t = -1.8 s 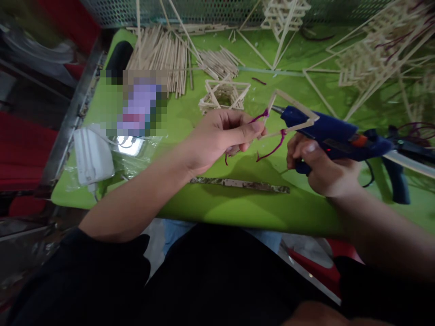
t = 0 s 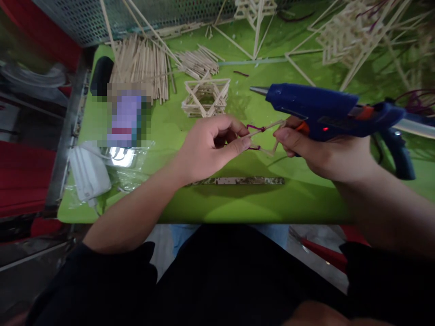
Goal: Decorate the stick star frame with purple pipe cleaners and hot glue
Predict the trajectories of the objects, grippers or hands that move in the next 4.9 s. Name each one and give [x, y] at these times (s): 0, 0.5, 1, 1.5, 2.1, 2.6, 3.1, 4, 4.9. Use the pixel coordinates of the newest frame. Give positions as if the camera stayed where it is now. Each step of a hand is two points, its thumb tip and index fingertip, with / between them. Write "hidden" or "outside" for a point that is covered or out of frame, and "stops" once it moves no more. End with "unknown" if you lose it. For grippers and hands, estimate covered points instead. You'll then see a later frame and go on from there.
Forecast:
blue hot glue gun: [320, 108] [340, 85] [321, 96] [311, 101] [306, 120] [308, 122] [309, 122] [307, 125] [304, 126]
small stick triangle with purple cords: [268, 138] [237, 89] [231, 85] [225, 83] [239, 93] [244, 95] stops
left hand: [254, 142]/[247, 143] [228, 99]/[222, 111] [220, 93]/[217, 108] [217, 88]/[212, 108] [228, 100]/[216, 117] [230, 109]/[216, 121] [232, 111]/[217, 121] [230, 107]/[215, 120] [234, 106]/[215, 123]
right hand: [272, 132]/[279, 133] [293, 104]/[298, 123] [288, 110]/[286, 130] [282, 113]/[279, 125] [276, 137]/[270, 141] [279, 140]/[276, 149] [280, 140]/[277, 150] [275, 143]/[278, 153] [272, 143]/[278, 156]

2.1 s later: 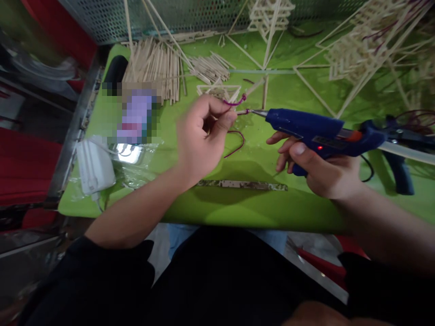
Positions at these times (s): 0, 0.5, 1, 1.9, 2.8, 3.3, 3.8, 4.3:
blue hot glue gun: [315, 130] [317, 132] [317, 132] [315, 135] [312, 136] [307, 137] [307, 139] [307, 142]
left hand: [241, 106]/[227, 121] [244, 114]/[227, 125] [247, 116]/[228, 125] [244, 113]/[226, 124] [247, 112]/[226, 127] [236, 104]/[228, 118] [237, 108]/[230, 118] [239, 104]/[230, 117]
right hand: [285, 144]/[278, 148] [287, 147]/[282, 156] [288, 147]/[284, 156] [283, 150]/[284, 160] [279, 150]/[284, 163] [274, 149]/[283, 160] [277, 151]/[278, 160] [276, 158]/[277, 158]

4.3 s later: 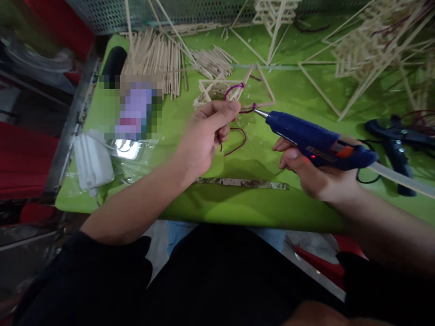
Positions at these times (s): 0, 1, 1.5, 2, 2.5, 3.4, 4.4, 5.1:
blue hot glue gun: [312, 140] [310, 145] [303, 147] [301, 150] [302, 149] [303, 149] [353, 121] [346, 107]
small stick triangle with purple cords: [255, 91] [246, 89] [247, 97] [248, 102] [249, 105] [246, 106] [257, 97] [286, 153]
left hand: [243, 99]/[233, 112] [247, 112]/[235, 110] [247, 100]/[240, 116] [253, 102]/[240, 121] [253, 107]/[242, 124] [255, 102]/[241, 125] [250, 105]/[240, 111] [260, 153]/[267, 163]
right hand: [279, 156]/[280, 157] [276, 161]/[276, 155] [271, 162]/[275, 157] [267, 165]/[294, 170] [266, 164]/[295, 172] [266, 164]/[297, 172] [324, 130]/[300, 141] [295, 134]/[298, 129]

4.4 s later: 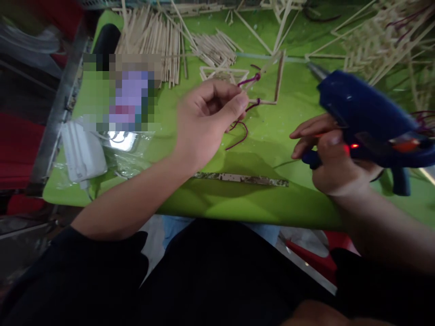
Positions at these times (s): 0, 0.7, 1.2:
blue hot glue gun: [367, 116] [362, 100] [361, 101]
small stick triangle with purple cords: [266, 85] [292, 148] [286, 142]
left hand: [258, 94]/[246, 101] [264, 148]/[271, 159] [257, 143]/[267, 153]
right hand: [335, 125]/[306, 136] [303, 128]/[306, 123] [287, 135]/[302, 125]

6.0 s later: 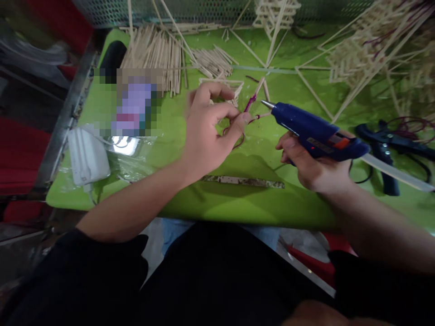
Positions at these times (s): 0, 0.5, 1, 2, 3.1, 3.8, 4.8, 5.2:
blue hot glue gun: hidden [312, 93] [307, 96] [296, 102] stops
small stick triangle with purple cords: [260, 104] [248, 90] [246, 84] [281, 126] [300, 114] [281, 124] [272, 134] [265, 138]
left hand: [262, 114]/[239, 127] [238, 97]/[235, 113] [237, 90]/[233, 107] [258, 132]/[252, 137] [221, 83]/[213, 114] [260, 130]/[248, 135] [253, 141]/[271, 143] [252, 147]/[269, 148]

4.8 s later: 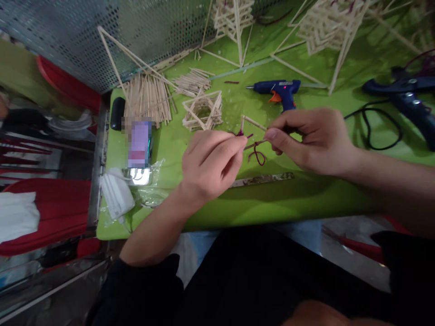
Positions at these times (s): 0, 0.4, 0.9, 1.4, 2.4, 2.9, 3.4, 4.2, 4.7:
small stick triangle with purple cords: [252, 134] [248, 138] [249, 152] [248, 156] [250, 139] [250, 153] [247, 155] [246, 156] [244, 157]
left hand: [236, 146]/[250, 144] [239, 150]/[252, 148] [244, 164]/[261, 171] [252, 171]/[257, 168] [222, 139]/[227, 132] [259, 152]/[252, 155] [261, 151]/[249, 153] [260, 153]/[247, 148] [241, 141]/[239, 140]
right hand: [257, 143]/[271, 146] [255, 148]/[264, 150] [258, 161]/[269, 162] [258, 169]/[258, 170] [261, 150]/[266, 154] [263, 162]/[262, 164] [260, 162]/[259, 165] [260, 157]/[259, 162] [255, 163]/[256, 164]

